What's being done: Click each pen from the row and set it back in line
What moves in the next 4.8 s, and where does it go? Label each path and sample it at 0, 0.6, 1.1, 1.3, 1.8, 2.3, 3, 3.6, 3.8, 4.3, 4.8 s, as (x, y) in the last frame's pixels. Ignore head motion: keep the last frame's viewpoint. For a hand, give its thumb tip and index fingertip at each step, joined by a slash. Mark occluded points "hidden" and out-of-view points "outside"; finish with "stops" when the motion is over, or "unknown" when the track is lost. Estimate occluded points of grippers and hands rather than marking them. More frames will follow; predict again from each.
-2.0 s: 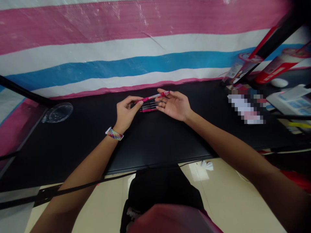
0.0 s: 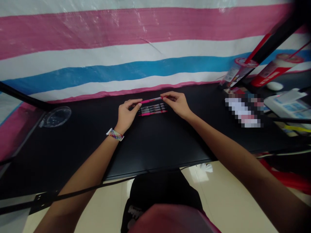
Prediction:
pink gel pen: (152, 100) (151, 104) (151, 103) (151, 104) (150, 110) (147, 111) (151, 110) stops
pink gel pen: (153, 113) (153, 113) (153, 113) (152, 114) (151, 119) (146, 121) (148, 121) (150, 106) (149, 107) (150, 104) (150, 104)
black gel pen: (153, 111) (153, 111) (153, 111) (152, 112) (150, 117) (144, 118) (150, 119) stops
black gel pen: (152, 108) (152, 108) (152, 108) (152, 109) (150, 114) (144, 115) (150, 116) stops
black gel pen: (152, 106) (152, 106) (152, 106) (152, 107) (150, 112) (145, 113) (151, 113) stops
left hand: (141, 104)/(143, 100) (139, 106)/(142, 104) (136, 99)/(137, 94) (138, 99)/(141, 96) (136, 104)/(144, 106) (135, 102)/(140, 106) (142, 107)/(145, 109) (145, 107)/(145, 109) (140, 104)/(141, 116) (143, 104)/(141, 106) (142, 104)/(139, 104)
right hand: (163, 99)/(160, 97) (165, 102)/(156, 101) (164, 98)/(160, 90) (162, 101)/(157, 94) (162, 111)/(155, 104) (152, 123)/(149, 124) (153, 122)/(152, 124) (159, 105)/(159, 103) (157, 107)/(158, 104) (160, 103)/(160, 99) (161, 102)/(161, 99)

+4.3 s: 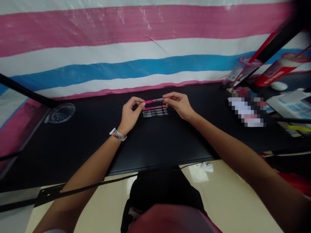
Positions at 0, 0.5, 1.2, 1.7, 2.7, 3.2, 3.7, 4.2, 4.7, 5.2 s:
left hand: (146, 102)/(144, 104) (145, 101)/(142, 102) (140, 99)/(138, 100) (145, 102)/(143, 97) (145, 104)/(146, 103) stops
right hand: (163, 101)/(163, 97) (163, 100)/(163, 97) (170, 97)/(170, 94) (164, 101)/(163, 98) (163, 102)/(162, 99) (171, 96)/(160, 94) (171, 93)/(162, 93) stops

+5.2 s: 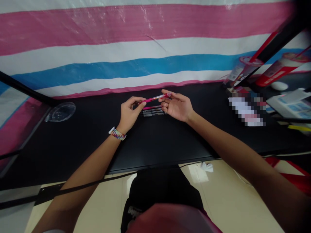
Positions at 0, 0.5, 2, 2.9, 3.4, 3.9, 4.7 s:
pink gel pen: (157, 98) (155, 100) (154, 106) stops
black gel pen: (155, 115) (155, 115) (156, 115) (156, 111) (154, 104) (154, 102) (154, 100)
left hand: (147, 103)/(146, 101) (146, 103)/(146, 100) (142, 102)/(145, 101) (154, 111)/(154, 111) (148, 106)/(148, 106) (145, 102)/(145, 106) (144, 102)/(142, 100)
right hand: (171, 93)/(161, 92) (164, 98)/(164, 97) (164, 104)/(158, 99) (156, 111)/(154, 111) (162, 103)/(161, 100) (162, 102)/(161, 99) (165, 100)/(163, 97)

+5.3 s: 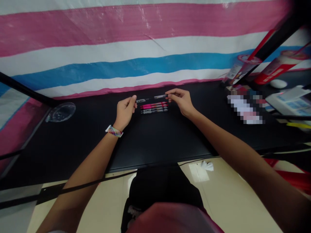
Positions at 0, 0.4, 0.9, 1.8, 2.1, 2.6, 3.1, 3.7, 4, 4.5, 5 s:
left hand: (137, 95)/(136, 108) (142, 100)/(142, 98) (146, 104)/(140, 93) (145, 101)/(143, 100) (145, 102)/(144, 100) (145, 101)/(144, 100) (146, 102)/(144, 101) (146, 101)/(144, 100) (145, 101)/(145, 100) (142, 102)/(143, 100) (141, 103)/(143, 102)
right hand: (167, 96)/(165, 94) (164, 98)/(162, 96) (163, 98)/(162, 96) (169, 94)/(159, 93) (169, 94)/(160, 93) (169, 95)/(160, 93) (169, 93)/(161, 93) (169, 95)/(162, 93) (169, 90)/(161, 92) (164, 99)/(162, 100) (166, 100)/(161, 103)

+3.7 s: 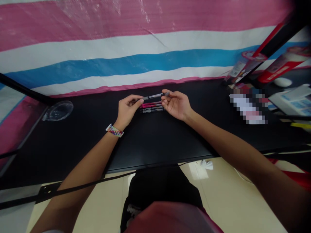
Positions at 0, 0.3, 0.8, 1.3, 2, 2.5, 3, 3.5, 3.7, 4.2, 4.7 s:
black gel pen: (155, 96) (155, 96) (152, 100) stops
black gel pen: (154, 110) (154, 110) (154, 110) (154, 110) (155, 112) (150, 112) (150, 115) (151, 100) (151, 100) stops
left hand: (145, 100)/(144, 99) (145, 100)/(144, 99) (141, 101)/(142, 99) (140, 102)/(143, 101) (141, 97)/(146, 91) (139, 103)/(144, 98) (145, 102)/(148, 103) (145, 103)/(146, 101) (144, 101)/(145, 101) (143, 102)/(144, 105) (143, 101)/(143, 99)
right hand: (169, 94)/(162, 92) (169, 89)/(161, 91) (164, 99)/(162, 99) (167, 100)/(161, 102) (164, 97)/(159, 92) (156, 112)/(152, 113) (156, 115)/(152, 116) (162, 98)/(160, 98) stops

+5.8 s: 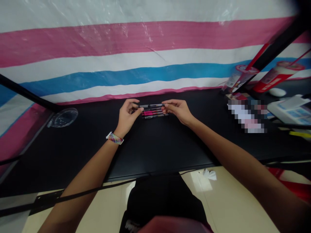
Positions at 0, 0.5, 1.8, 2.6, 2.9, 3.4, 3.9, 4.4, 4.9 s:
left hand: (143, 108)/(140, 105) (137, 101)/(136, 112) (140, 105)/(142, 109) (144, 108)/(144, 106) (145, 108)/(144, 106) (145, 109)/(145, 106) (145, 108)/(145, 107) (145, 106)/(144, 117) (146, 109)/(147, 109)
right hand: (164, 104)/(162, 103) (170, 99)/(169, 99) (164, 104)/(162, 103) (169, 102)/(160, 99) (169, 100)/(161, 98) (169, 100)/(164, 98) (165, 100)/(161, 98) (164, 99)/(161, 100) (169, 98)/(163, 99)

